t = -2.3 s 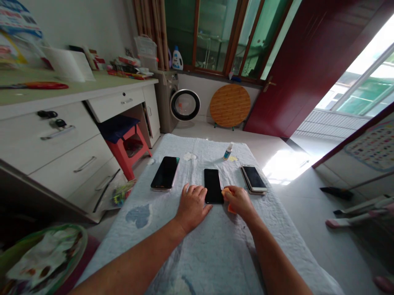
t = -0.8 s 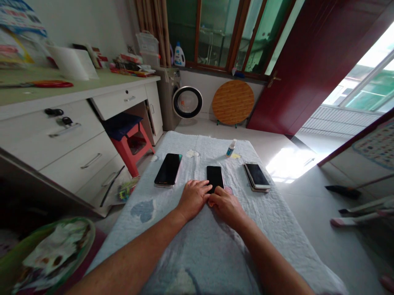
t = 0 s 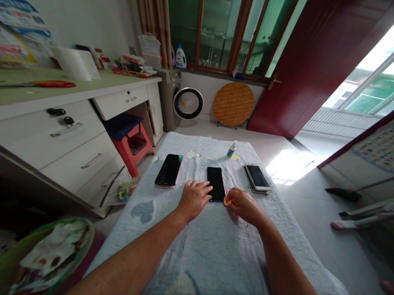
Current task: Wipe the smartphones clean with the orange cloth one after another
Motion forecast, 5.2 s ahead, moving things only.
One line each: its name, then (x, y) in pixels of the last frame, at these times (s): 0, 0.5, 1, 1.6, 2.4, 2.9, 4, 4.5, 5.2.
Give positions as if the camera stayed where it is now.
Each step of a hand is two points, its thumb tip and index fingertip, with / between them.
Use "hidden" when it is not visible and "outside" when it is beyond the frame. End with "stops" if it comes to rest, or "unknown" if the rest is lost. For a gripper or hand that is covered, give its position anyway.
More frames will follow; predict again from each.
smartphone with blue back: (215, 184) (216, 185) (216, 183) (207, 181) (207, 180) (212, 185) stops
orange cloth: (227, 202) (233, 196) (231, 196) (220, 200) (218, 201) (222, 196) (213, 197) (214, 175) (216, 197)
left hand: (210, 197)/(214, 189) (210, 198)/(213, 190) (217, 206)/(215, 190) (214, 194)/(209, 182) (209, 195)/(200, 173) (210, 202)/(208, 180) (212, 205)/(204, 189) (212, 205)/(204, 190) (214, 205)/(206, 184)
right hand: (232, 205)/(227, 206) (230, 193)/(228, 193) (226, 189)/(226, 189) (217, 193)/(214, 194) (213, 198)/(211, 196) (220, 193)/(218, 191) (217, 198)/(211, 200) (216, 176)/(212, 176) (220, 196)/(213, 198)

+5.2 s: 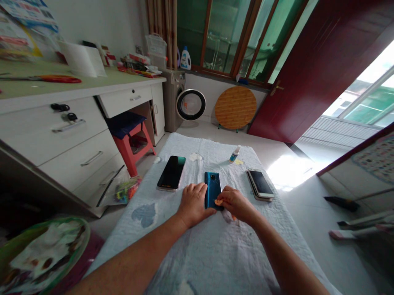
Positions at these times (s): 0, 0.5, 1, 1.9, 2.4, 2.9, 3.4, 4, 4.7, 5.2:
orange cloth: (219, 202) (219, 176) (205, 172) (205, 171) (221, 175) (207, 171) (225, 179) (229, 203) (223, 181) (207, 170)
right hand: (223, 202)/(216, 203) (219, 173)/(217, 174) (208, 171)/(204, 172) (208, 171)/(204, 172) (220, 171)/(216, 173) (210, 171)/(206, 172) (222, 173)/(221, 174) (224, 191)/(224, 198) (222, 173)/(220, 174) (210, 171)/(206, 173)

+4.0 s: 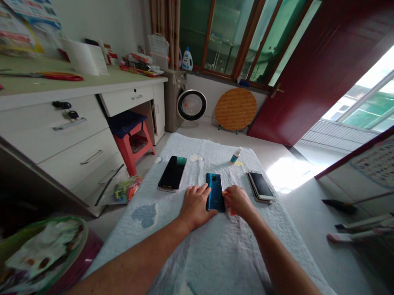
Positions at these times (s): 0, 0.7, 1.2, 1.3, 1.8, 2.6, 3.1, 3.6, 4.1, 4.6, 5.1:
orange cloth: (229, 205) (224, 182) (207, 171) (206, 171) (223, 177) (229, 203) (227, 209) (229, 213) (222, 184) (219, 189) (218, 178)
right hand: (225, 193)/(225, 199) (222, 174)/(220, 175) (211, 172)/(206, 174) (209, 172)/(204, 174) (220, 173)/(217, 175) (224, 191)/(224, 194) (227, 207)/(226, 213) (227, 203)/(226, 209) (223, 183)/(222, 186) (222, 190)/(218, 191) (219, 176)/(216, 178)

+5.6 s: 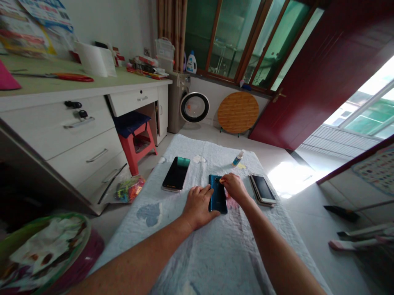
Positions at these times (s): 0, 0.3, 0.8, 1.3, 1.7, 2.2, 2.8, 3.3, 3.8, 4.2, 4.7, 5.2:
orange cloth: (223, 181) (215, 176) (218, 176) (218, 181) (215, 181) (209, 174) (209, 175) (206, 180) (207, 174) (207, 181) (211, 187) (216, 194)
left hand: (220, 214)/(214, 192) (220, 214)/(214, 192) (220, 213)/(214, 192) (220, 214)/(215, 192) (220, 214)/(215, 193) (219, 213)/(214, 192) (219, 213)/(215, 193) (219, 213)/(213, 193) (219, 213)/(213, 191) (218, 212)/(210, 188) (214, 208)/(207, 181) (218, 212)/(213, 194)
right hand: (223, 181)/(220, 181) (215, 175)/(213, 176) (218, 174)/(216, 175) (221, 182)/(217, 183) (217, 182)/(213, 182) (211, 174)/(208, 176) (211, 175)/(208, 177) (209, 181)/(207, 183) (208, 176)/(207, 177) (209, 181)/(207, 185) (211, 205)/(208, 207) (219, 193)/(214, 196)

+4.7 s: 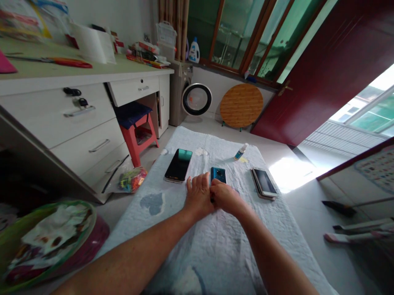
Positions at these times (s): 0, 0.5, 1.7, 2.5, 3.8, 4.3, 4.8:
orange cloth: (213, 180) (218, 187) (222, 176) (225, 194) (227, 189) (223, 201) (226, 203)
left hand: (215, 200)/(209, 174) (220, 204)/(215, 187) (221, 204)/(218, 184) (221, 204)/(218, 184) (216, 193)/(218, 184) (214, 194)/(217, 185) (213, 192)/(217, 185)
right hand: (213, 197)/(210, 199) (221, 186)/(216, 188) (224, 175)/(220, 176) (229, 194)/(222, 194) (230, 190)/(225, 191) (226, 202)/(221, 204) (229, 204)/(223, 205)

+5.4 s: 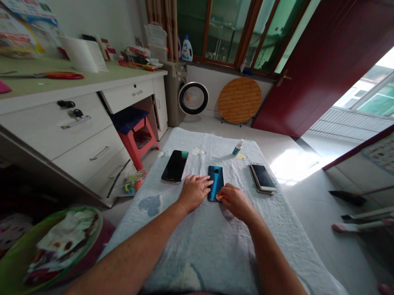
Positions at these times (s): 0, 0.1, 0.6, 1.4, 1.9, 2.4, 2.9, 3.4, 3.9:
orange cloth: (219, 197) (223, 200) (211, 202) (226, 203) (211, 201) (232, 198) (223, 183) (216, 198) (228, 201)
right hand: (223, 198)/(218, 200) (226, 201)/(222, 202) (213, 202)/(210, 204) (228, 203)/(226, 205) (213, 203)/(211, 203) (233, 199)/(232, 200) (225, 184)/(221, 185) (219, 199)/(213, 201) (232, 204)/(227, 203)

